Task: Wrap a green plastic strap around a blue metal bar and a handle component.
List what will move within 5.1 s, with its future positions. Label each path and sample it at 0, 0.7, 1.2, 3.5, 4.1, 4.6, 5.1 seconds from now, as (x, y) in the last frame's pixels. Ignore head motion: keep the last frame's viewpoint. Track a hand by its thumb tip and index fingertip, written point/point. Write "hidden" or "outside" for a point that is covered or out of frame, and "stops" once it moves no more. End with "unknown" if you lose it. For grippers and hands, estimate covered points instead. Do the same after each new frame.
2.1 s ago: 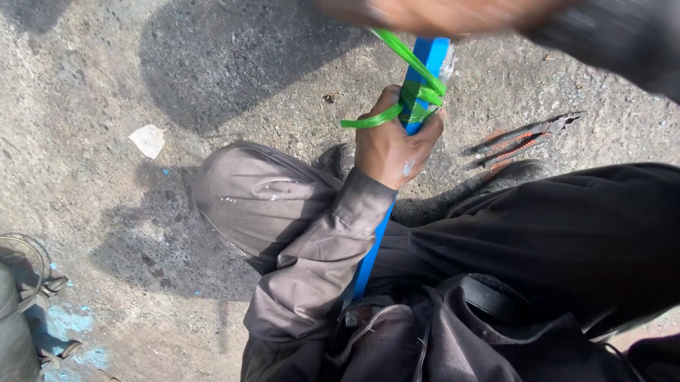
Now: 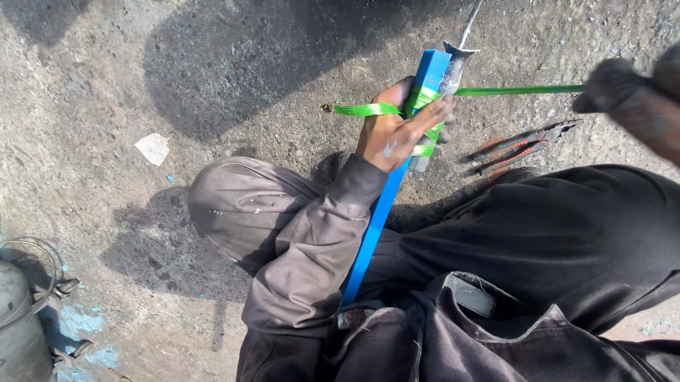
blue square metal bar: (393, 183) (382, 241) (392, 194) (387, 195) (371, 204) (376, 178) (375, 184)
green plastic strap: (425, 106) (424, 105) (418, 103) (417, 95) (398, 92) (416, 97) (406, 92)
grey handle with metal rod: (446, 90) (442, 97) (439, 103) (431, 91) (419, 79) (419, 84) (419, 94)
left hand: (437, 107)/(443, 90) (452, 111)/(396, 76) (442, 109)/(425, 97) (435, 103)/(416, 89) (422, 111)/(391, 83) (429, 105)/(375, 82) (415, 105)/(404, 95)
right hand: (596, 81)/(595, 61) (390, 74)/(374, 70) (429, 75)/(422, 54) (515, 67)/(511, 53) (461, 109)/(417, 86) (385, 79)/(374, 80) unknown

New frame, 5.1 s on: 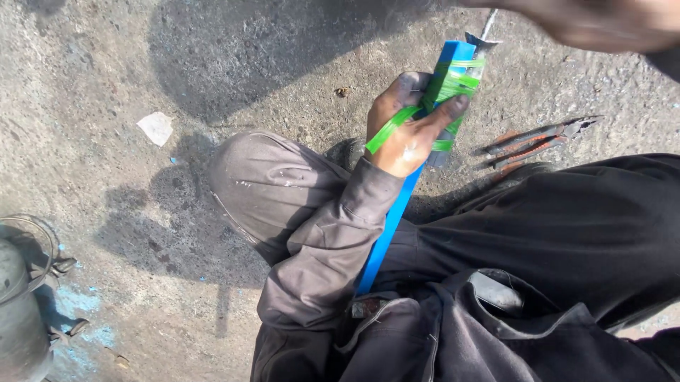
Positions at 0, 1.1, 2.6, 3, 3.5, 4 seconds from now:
blue square metal bar: (410, 183) (409, 178) (418, 191) (422, 202) (426, 172) (426, 179)
green plastic strap: (452, 87) (454, 98) (469, 87) (472, 88) (472, 97) (474, 109)
grey handle with metal rod: (465, 90) (462, 101) (480, 93) (494, 100) (482, 100) (482, 110)
left hand: (462, 102)/(448, 90) (438, 117)/(440, 89) (469, 129)/(477, 114) (473, 143)/(492, 134) (444, 102)/(436, 106) (439, 86)/(431, 88)

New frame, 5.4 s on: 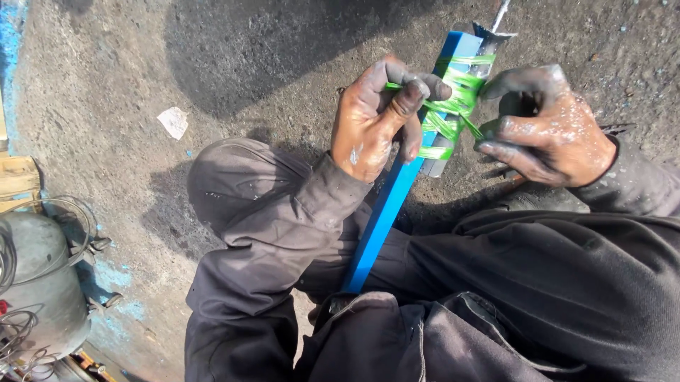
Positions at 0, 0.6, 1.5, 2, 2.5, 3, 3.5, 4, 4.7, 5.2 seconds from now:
blue square metal bar: (405, 172) (410, 172) (408, 168) (411, 180) (416, 171) (420, 169) (417, 175) (417, 168) (419, 175) (434, 174)
green plastic strap: (453, 104) (457, 107) (446, 106) (461, 102) (477, 98) (483, 98) (483, 95) (464, 95) (473, 100) (482, 93)
grey handle with metal rod: (461, 104) (467, 107) (460, 109) (468, 107) (475, 101) (481, 102) (478, 104) (473, 103) (478, 103) (493, 104)
left hand: (415, 92)/(415, 99) (433, 84)/(432, 114) (399, 154)/(363, 79) (453, 120)/(467, 108) (450, 113)/(463, 84) (471, 106)/(466, 94) (469, 120)/(461, 101) (454, 112)/(442, 109) (460, 129)/(461, 113) (466, 126)/(471, 118)
right hand: (486, 155)/(493, 141) (485, 161)/(488, 159) (478, 150)/(486, 154) (480, 149)/(487, 150) (482, 152)/(494, 146) (486, 123)/(495, 113) (481, 106)/(500, 89) (467, 142)/(475, 126) (472, 123)/(481, 88) (500, 116)/(496, 86)

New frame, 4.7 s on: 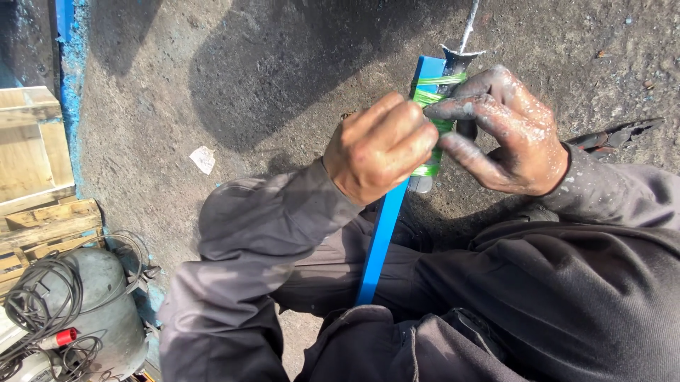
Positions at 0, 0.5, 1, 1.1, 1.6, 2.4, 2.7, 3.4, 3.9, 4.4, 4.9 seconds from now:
blue square metal bar: (393, 194) (406, 193) (408, 195) (407, 196) (411, 177) (412, 178) (414, 185) (408, 185) (338, 286) (286, 360) (254, 345)
green plastic strap: (436, 119) (442, 112) (449, 122) (450, 125) (444, 97) (447, 107) (454, 119) (448, 122) (409, 99) (384, 107) (350, 96)
grey handle with metal rod: (441, 121) (454, 121) (457, 122) (457, 123) (466, 104) (463, 109) (470, 119) (464, 119) (427, 114) (396, 154) (364, 117)
left hand: (428, 147)/(424, 133) (431, 144)/(431, 138) (429, 144)/(428, 136) (429, 142)/(430, 134) (421, 130)/(419, 125) (424, 141)/(411, 118) (421, 142)/(401, 144) (423, 232)/(419, 203) outside/(340, 348) outside outside
right hand: (442, 140)/(440, 107) (467, 130)/(454, 103) (494, 120)/(459, 97) (492, 120)/(458, 101) (479, 146)/(455, 111) (503, 126)/(467, 103) (522, 135)/(485, 111) (514, 179)/(482, 120) (426, 181)/(407, 173) (437, 164)/(374, 163) (403, 159)/(334, 154)

